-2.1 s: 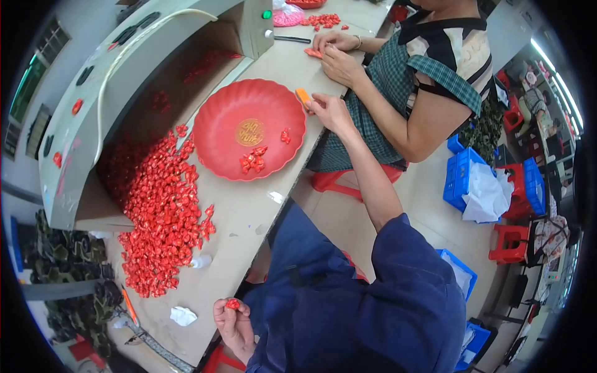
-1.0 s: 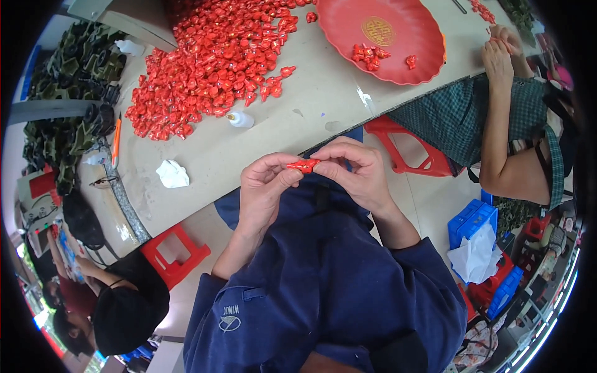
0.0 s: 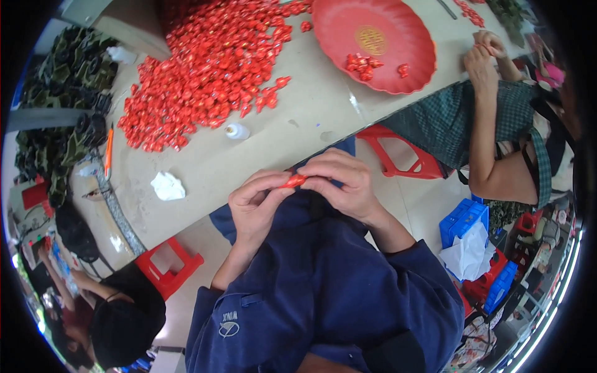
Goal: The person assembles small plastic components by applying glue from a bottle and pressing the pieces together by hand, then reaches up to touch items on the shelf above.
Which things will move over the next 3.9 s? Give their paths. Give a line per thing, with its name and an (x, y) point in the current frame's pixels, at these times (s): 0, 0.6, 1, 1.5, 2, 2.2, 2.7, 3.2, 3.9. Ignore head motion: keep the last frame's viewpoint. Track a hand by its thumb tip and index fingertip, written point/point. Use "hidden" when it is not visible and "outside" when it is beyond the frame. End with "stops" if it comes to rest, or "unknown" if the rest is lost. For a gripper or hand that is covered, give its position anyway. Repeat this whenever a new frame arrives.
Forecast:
white glue bottle with yellow nozzle: (237, 131) (237, 131) (237, 131) (243, 138) (255, 133) (255, 132) (278, 141) (278, 171) (278, 163)
assembled red plastic toy limb: (295, 181) (362, 74) (363, 74) (363, 74) (363, 74) (363, 74) hidden hidden hidden
tapered red plastic part: hidden hidden hidden hidden (250, 161) (251, 158) (228, 167) (233, 174) (233, 174)
left hand: (290, 191)/(288, 178) (273, 189)/(275, 178) (184, 178)/(177, 169) (188, 146)/(186, 137) (236, 154)/(240, 143) (240, 158)/(245, 144) (222, 173)/(222, 156) (221, 179)/(224, 165) (220, 177)/(228, 166)
right hand: (306, 182)/(306, 172) (359, 89)/(365, 80) (245, 141)/(245, 115) (244, 145)/(244, 129) (251, 140)/(253, 119) (249, 136)/(252, 118) (278, 150)/(277, 126) (276, 185)/(275, 157) (277, 172)/(273, 155)

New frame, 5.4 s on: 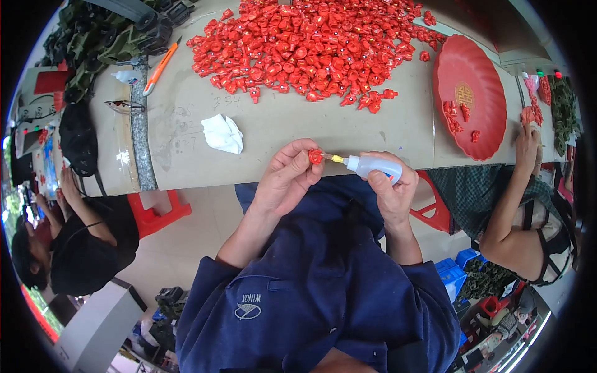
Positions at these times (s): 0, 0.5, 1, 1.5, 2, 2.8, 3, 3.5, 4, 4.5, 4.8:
white glue bottle with yellow nozzle: (376, 168) (377, 169) (378, 170) (379, 171) (375, 172) (378, 168) (378, 169) (371, 135) (348, 122) stops
left hand: (302, 152)/(315, 145) (303, 153)/(316, 146) (302, 152)/(313, 144) (301, 151)/(312, 144) (300, 151)/(311, 143) (306, 153)/(319, 145) (306, 152)/(319, 144) (291, 162)/(302, 150) (295, 160)/(305, 145) stops

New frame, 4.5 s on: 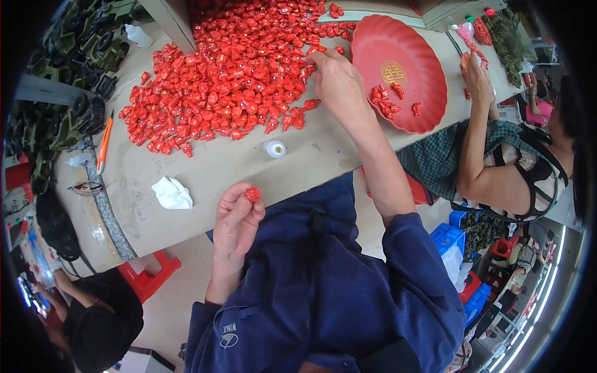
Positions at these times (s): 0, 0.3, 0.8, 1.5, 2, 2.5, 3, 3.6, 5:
tapered red plastic part: (252, 194) (251, 195) (248, 197) (268, 193) (278, 196) (282, 198) (282, 198) (285, 202) (284, 206)
small red plastic part: hidden hidden hidden (330, 172) (295, 194) (293, 197) (294, 196) (297, 201) (296, 204)
left hand: (241, 198)/(246, 184) (240, 198)/(244, 185) (239, 200)/(242, 186) (255, 196)/(260, 182) (272, 202)/(274, 187) (279, 203)/(279, 188) (278, 204)/(278, 189) (279, 206)/(279, 195) (278, 209)/(280, 199)
right hand: (324, 72)/(318, 60) (331, 78)/(324, 68) (347, 35)/(343, 34) (333, 173)/(328, 160) (303, 197)/(295, 184) (300, 198)/(292, 187) (300, 202)/(294, 189) (299, 207)/(293, 192) (298, 210)/(292, 195)

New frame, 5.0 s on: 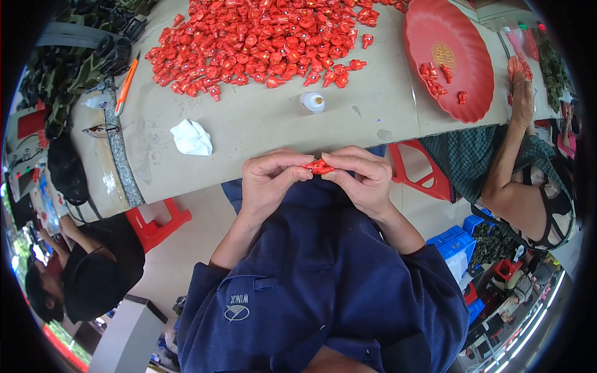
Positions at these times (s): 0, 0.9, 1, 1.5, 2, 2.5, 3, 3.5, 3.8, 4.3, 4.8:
tapered red plastic part: (313, 167) (312, 163) (312, 162) (313, 163) (313, 164) (315, 156) (326, 145) (320, 157) (322, 160) (324, 162) (326, 163)
small red plastic part: (326, 167) (323, 163) (322, 162) (321, 162) (322, 163) (329, 155) (344, 147) (338, 157) (337, 162) stops
right hand: (327, 174)/(324, 156) (323, 167)/(319, 159) (322, 167)/(318, 159) (321, 167)/(318, 161) (322, 168)/(318, 162) (337, 157)/(329, 157) (348, 151)/(343, 140) (338, 167)/(338, 145) (337, 172)/(336, 150) stops

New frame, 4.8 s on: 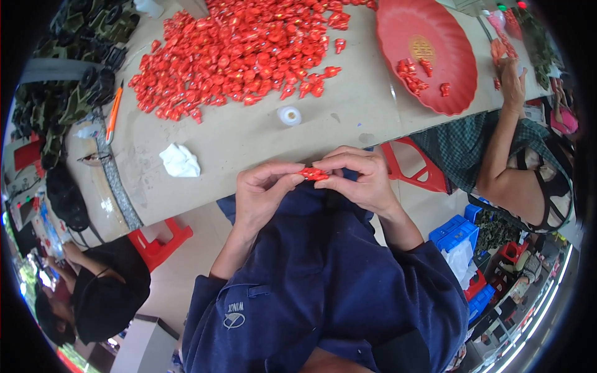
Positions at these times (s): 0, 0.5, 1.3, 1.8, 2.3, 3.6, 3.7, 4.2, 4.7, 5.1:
white glue bottle with yellow nozzle: (289, 116) (289, 116) (307, 124) (333, 161) (327, 163) stops
tapered red plastic part: (308, 173) (421, 89) hidden hidden hidden hidden hidden hidden hidden hidden
small red plastic part: (321, 174) (429, 93) hidden hidden hidden hidden hidden hidden hidden hidden
tapered red plastic part: hidden hidden (236, 146) (260, 158) (267, 160) (266, 158) (267, 158) (268, 160) (268, 159) (263, 158)
left hand: (298, 177)/(300, 166) (256, 152)/(256, 141) (238, 151)/(232, 134) (250, 162)/(264, 143) (255, 163)/(266, 149) (257, 162)/(266, 147) (257, 162)/(265, 147) (261, 164)/(266, 149) (259, 164)/(266, 149) (256, 163)/(261, 149)
right hand: (321, 181)/(318, 163) (425, 91)/(433, 82) (299, 135)/(303, 112) (320, 174)/(317, 146) (317, 171)/(311, 149) (318, 171)/(312, 150) (320, 169)/(315, 148) stops

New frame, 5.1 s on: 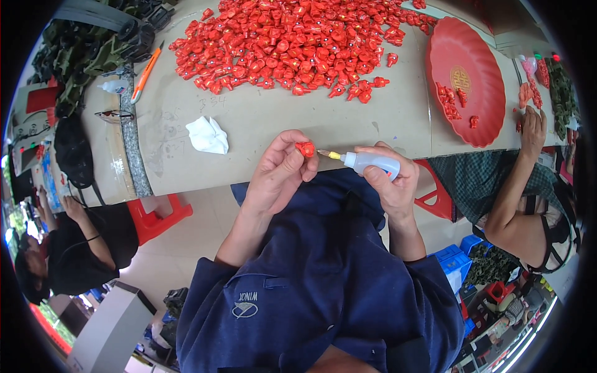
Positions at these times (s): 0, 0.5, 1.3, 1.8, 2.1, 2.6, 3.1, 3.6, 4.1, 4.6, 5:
white glue bottle with yellow nozzle: (373, 165) (371, 168) (346, 116) stops
tapered red plastic part: (306, 149) (306, 147) (304, 154) (309, 157) (306, 157) (303, 155) (322, 161) (324, 158) (322, 159) (332, 165) (332, 167)
small red plastic part: hidden hidden hidden hidden hidden (394, 19) (385, 124) (351, 136) (360, 148) (349, 171) (343, 170)
left hand: (298, 152)/(306, 139) (298, 150)/(304, 138) (295, 156)/(303, 144) (299, 157)/(308, 147) (297, 157)/(307, 146) (295, 157)/(304, 146) (312, 161)/(323, 152) (315, 158)/(325, 149) (314, 159)/(324, 150) (329, 169)/(334, 156) (329, 172)/(335, 158)
right hand: (363, 169)/(361, 150) (359, 173)/(359, 153) (339, 128)/(350, 107) (404, 59)/(404, 46) (399, 34)/(397, 25) (383, 17)/(389, 10) (384, 134)/(389, 122) (375, 141)/(376, 128) (360, 156)/(361, 143) (358, 169)/(353, 158) (353, 169)/(351, 158)

